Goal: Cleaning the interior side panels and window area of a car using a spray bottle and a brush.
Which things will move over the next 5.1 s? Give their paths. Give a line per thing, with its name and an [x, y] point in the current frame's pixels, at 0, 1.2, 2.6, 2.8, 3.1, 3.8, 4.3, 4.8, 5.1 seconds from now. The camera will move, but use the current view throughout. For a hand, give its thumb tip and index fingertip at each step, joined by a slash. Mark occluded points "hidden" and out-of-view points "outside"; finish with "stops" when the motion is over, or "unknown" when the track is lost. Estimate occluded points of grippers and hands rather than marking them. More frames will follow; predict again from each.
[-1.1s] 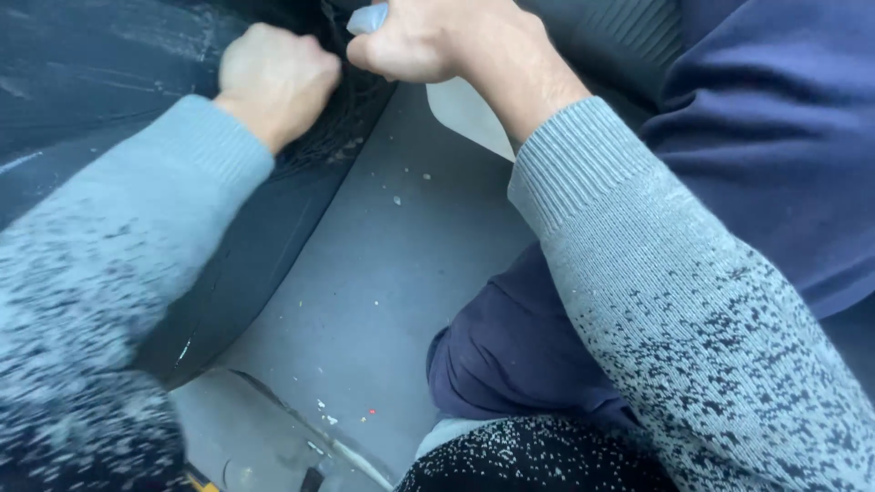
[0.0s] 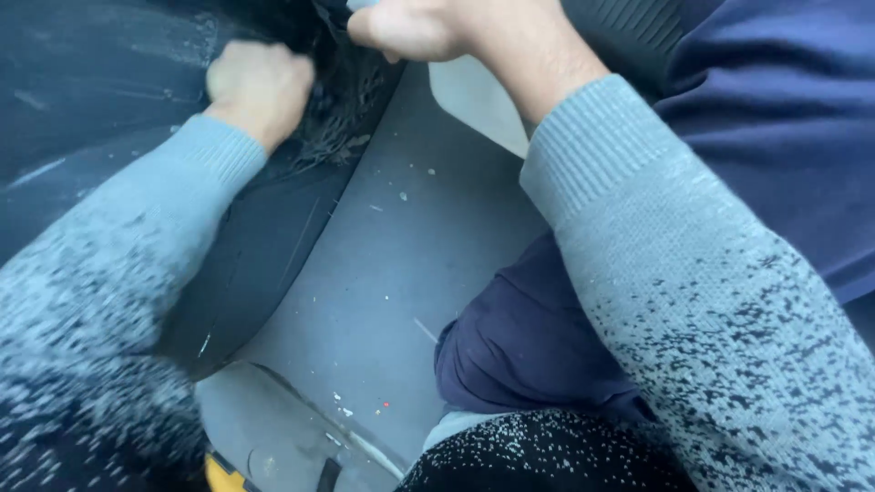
translucent spray bottle: [468, 85] [462, 80] [426, 82] [430, 77] [448, 89] [490, 119] [505, 146] [515, 109] [505, 157]
black detailing brush with blue band: hidden hidden hidden hidden hidden hidden hidden [299, 121] [413, 188]
left hand: [286, 90]/[287, 92] [295, 49]/[299, 43] [296, 61]/[302, 68] unknown
right hand: [373, 39]/[394, 55] [374, 35]/[393, 34] [345, 60]/[360, 47] [352, 63]/[368, 55] unknown

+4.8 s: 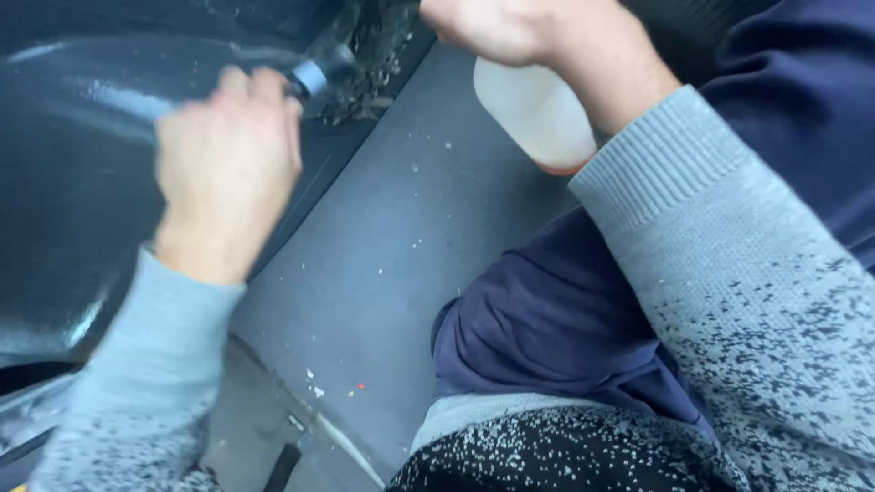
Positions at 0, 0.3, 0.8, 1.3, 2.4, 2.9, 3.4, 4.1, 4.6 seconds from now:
translucent spray bottle: [526, 96] [509, 143] [450, 107] [445, 133] [454, 158] [465, 133] [479, 134] [515, 100] [532, 121]
black detailing brush with blue band: [304, 79] [408, 167] [406, 196] [398, 193] [374, 206] [375, 201] [423, 89] outside outside
left hand: [289, 110]/[273, 105] [407, 189]/[403, 178] [411, 220]/[400, 203] [409, 219]/[419, 214] [385, 225]/[393, 214] [386, 193]/[376, 179] outside outside outside/[467, 5]
right hand: [436, 17]/[451, 27] [449, 88]/[459, 68] [429, 30]/[431, 25] [431, 64]/[449, 75] [483, 72]/[471, 102] [500, 29]/[498, 61] [508, 15]/[497, 42] [534, 91]/[555, 62] [570, 102]/[601, 68]

